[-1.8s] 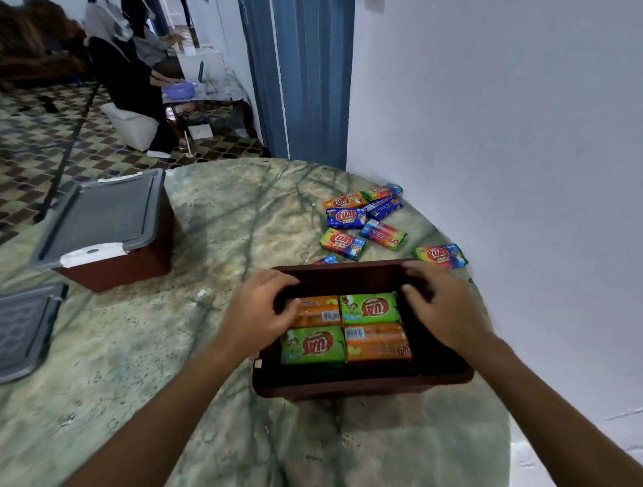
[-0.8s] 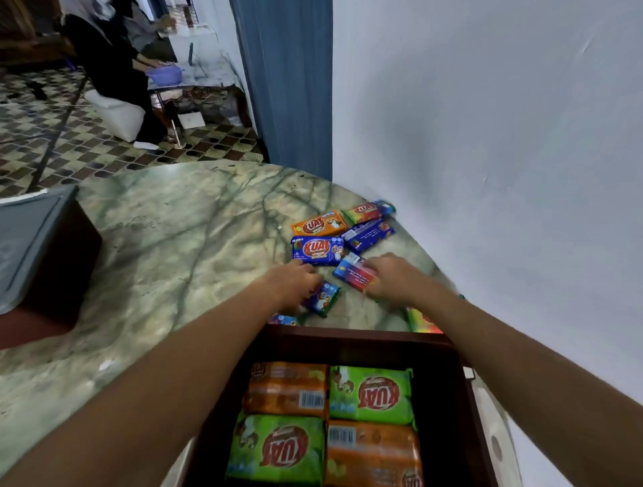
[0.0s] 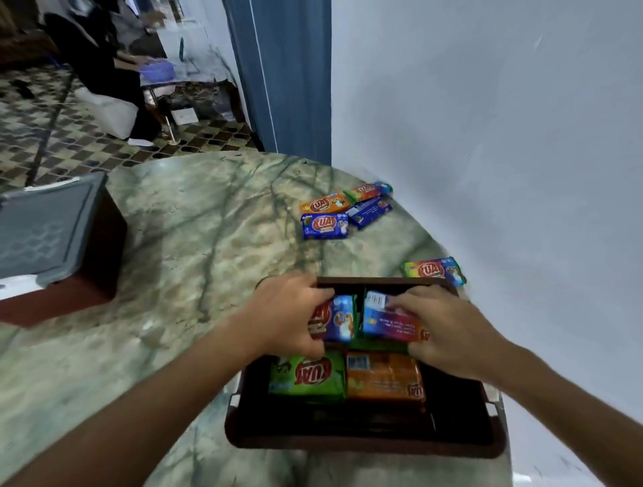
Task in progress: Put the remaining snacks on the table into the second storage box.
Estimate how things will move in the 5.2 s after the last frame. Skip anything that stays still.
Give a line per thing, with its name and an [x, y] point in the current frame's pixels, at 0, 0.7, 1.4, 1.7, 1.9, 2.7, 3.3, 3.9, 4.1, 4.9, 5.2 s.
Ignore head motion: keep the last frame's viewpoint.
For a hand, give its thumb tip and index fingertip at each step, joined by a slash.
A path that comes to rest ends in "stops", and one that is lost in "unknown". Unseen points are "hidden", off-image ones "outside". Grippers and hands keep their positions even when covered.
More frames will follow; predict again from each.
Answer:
brown storage box with snacks: [364, 365] [364, 365] [364, 365] [364, 365] [364, 365] [364, 365] [364, 365] [364, 365] [364, 365] [362, 327] [364, 281]
rainbow snack packet: [321, 317] [307, 324] [307, 324] [307, 324] [307, 324] [307, 324] [307, 324] [307, 324] [307, 324] [308, 302] [316, 263]
rainbow snack packet with barcode: [397, 318] [375, 325] [375, 325] [375, 325] [375, 325] [375, 325] [375, 325] [375, 325] [375, 325] [372, 300] [372, 259]
rainbow snack packet: [298, 282] [298, 282] [280, 259] [310, 277] [315, 370] [312, 362] [312, 362] [312, 362] [312, 362] [310, 340] [321, 291]
rainbow snack packet: [434, 270] [434, 270] [413, 243] [389, 286] [387, 375] [377, 366] [377, 366] [377, 366] [377, 366] [383, 338] [385, 286]
left hand: [329, 347]/[330, 292] [309, 254]/[317, 243] [290, 270]/[292, 237] [319, 296]/[335, 244] [320, 394]/[338, 344] [321, 388]/[337, 318] [332, 372]/[337, 311] [332, 387]/[336, 312] [334, 386]/[336, 309] [263, 270]/[277, 293] [282, 231]/[285, 254]
right hand: [402, 344]/[382, 302] [425, 230]/[408, 219] [403, 262]/[404, 231] [379, 320]/[364, 267] [377, 407]/[359, 349] [376, 385]/[362, 318] [379, 412]/[372, 326] [372, 323]/[405, 291] [369, 315]/[383, 314] [441, 256]/[438, 281] [428, 222]/[438, 234]

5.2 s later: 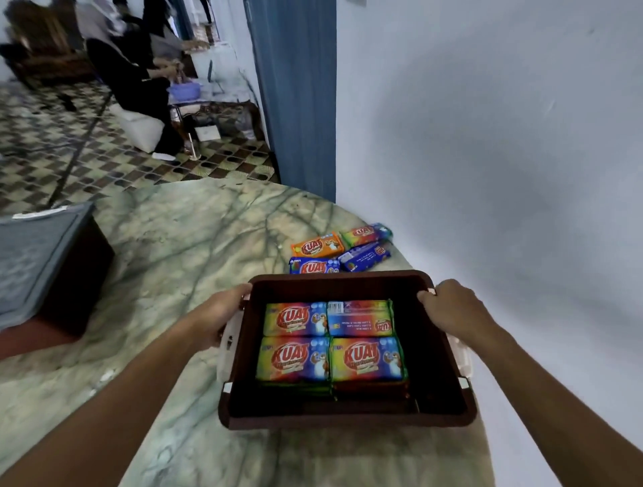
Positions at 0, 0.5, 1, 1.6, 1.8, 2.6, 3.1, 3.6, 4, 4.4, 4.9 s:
rainbow snack packet with barcode: [360, 317] [364, 330] [364, 330] hidden hidden hidden hidden hidden hidden hidden hidden
orange snack packet: [318, 246] [319, 246] [316, 241] [298, 310] [296, 316] [291, 312] stops
rainbow snack packet: [365, 235] [361, 234] [349, 220] [357, 310] stops
blue snack packet: [314, 267] [314, 267] [314, 267] [314, 267] [314, 267] [315, 274] [300, 313] [295, 354] stops
blue snack packet with barcode: [364, 257] [364, 257] [364, 257] [364, 257] [364, 257] [353, 261] [357, 311] [354, 354] [358, 351] stops
left hand: [256, 284]/[259, 309] [319, 243]/[317, 225] [327, 246]/[323, 224] [304, 333]/[309, 293] [304, 331]/[299, 307] [320, 282]/[320, 260] [303, 345]/[312, 290] [298, 372]/[307, 329] [321, 380]/[314, 297] [337, 374]/[315, 298] [325, 381]/[326, 299]
right hand: [422, 286]/[434, 299] [359, 234]/[351, 214] [352, 230]/[346, 208] [357, 325]/[344, 289] [359, 325]/[344, 303] [357, 255]/[352, 248] [349, 338]/[342, 279] [345, 368]/[338, 338] [360, 302]/[377, 301] [355, 317]/[379, 306] [361, 305]/[375, 308]

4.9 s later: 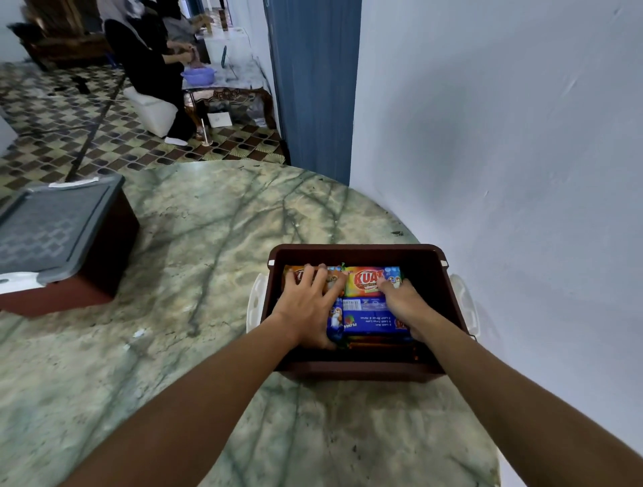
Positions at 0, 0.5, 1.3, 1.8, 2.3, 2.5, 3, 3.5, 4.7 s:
brown storage box with snacks: [364, 310] [364, 310] [366, 311] [356, 332] outside outside outside outside outside
orange snack packet: [313, 278] [313, 278] [313, 281] [295, 302] outside outside outside outside outside
rainbow snack packet: [372, 280] [372, 280] [374, 282] [362, 298] [95, 441] outside outside outside outside
blue snack packet: [316, 315] [316, 315] [309, 314] [296, 337] outside outside outside outside outside
blue snack packet with barcode: [375, 316] [375, 316] [377, 317] [368, 337] outside outside outside outside outside
left hand: [341, 343]/[345, 269] [330, 342]/[336, 268] [281, 265]/[278, 248] [244, 301]/[270, 324] outside outside outside outside outside
right hand: [376, 277]/[389, 282] [360, 351]/[384, 265] [451, 267]/[453, 251] [440, 289]/[434, 325] [219, 402]/[212, 442] outside outside outside outside

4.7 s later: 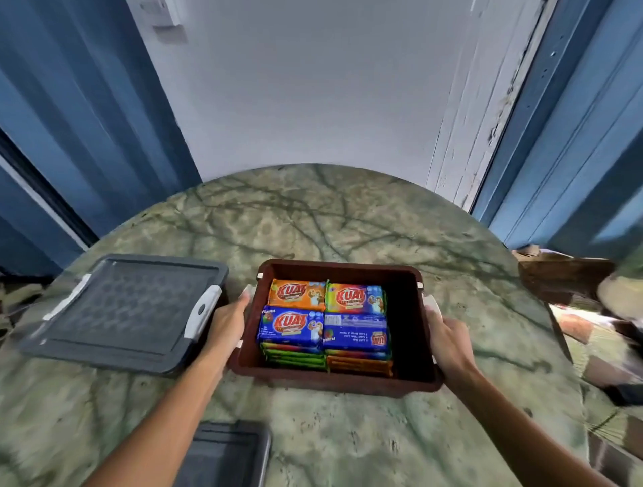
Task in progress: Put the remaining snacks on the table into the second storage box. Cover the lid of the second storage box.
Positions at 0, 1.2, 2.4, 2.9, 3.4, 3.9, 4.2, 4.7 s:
brown storage box with snacks: [340, 325] [339, 368] stops
orange snack packet: [297, 294] [286, 308] hidden hidden hidden hidden hidden hidden
rainbow snack packet: [355, 299] [321, 316] hidden hidden hidden hidden hidden hidden
blue snack packet with barcode: [356, 332] [334, 339] hidden hidden hidden hidden hidden hidden
gray plastic lid: [219, 460] outside [317, 291] [335, 309] [335, 310] [340, 313] [344, 313] [346, 308]
left hand: [249, 288]/[256, 313] outside [246, 266]/[246, 259] [254, 314]/[262, 298] [259, 306]/[260, 309] [282, 309]/[270, 285] [280, 310]/[268, 288] [65, 284]/[67, 272]
right hand: [425, 305]/[419, 331] [171, 446]/[171, 452] [376, 292]/[381, 274] [395, 319]/[410, 301] [413, 314]/[409, 315] [379, 317]/[421, 287] [373, 317]/[407, 316] [192, 313]/[204, 307]

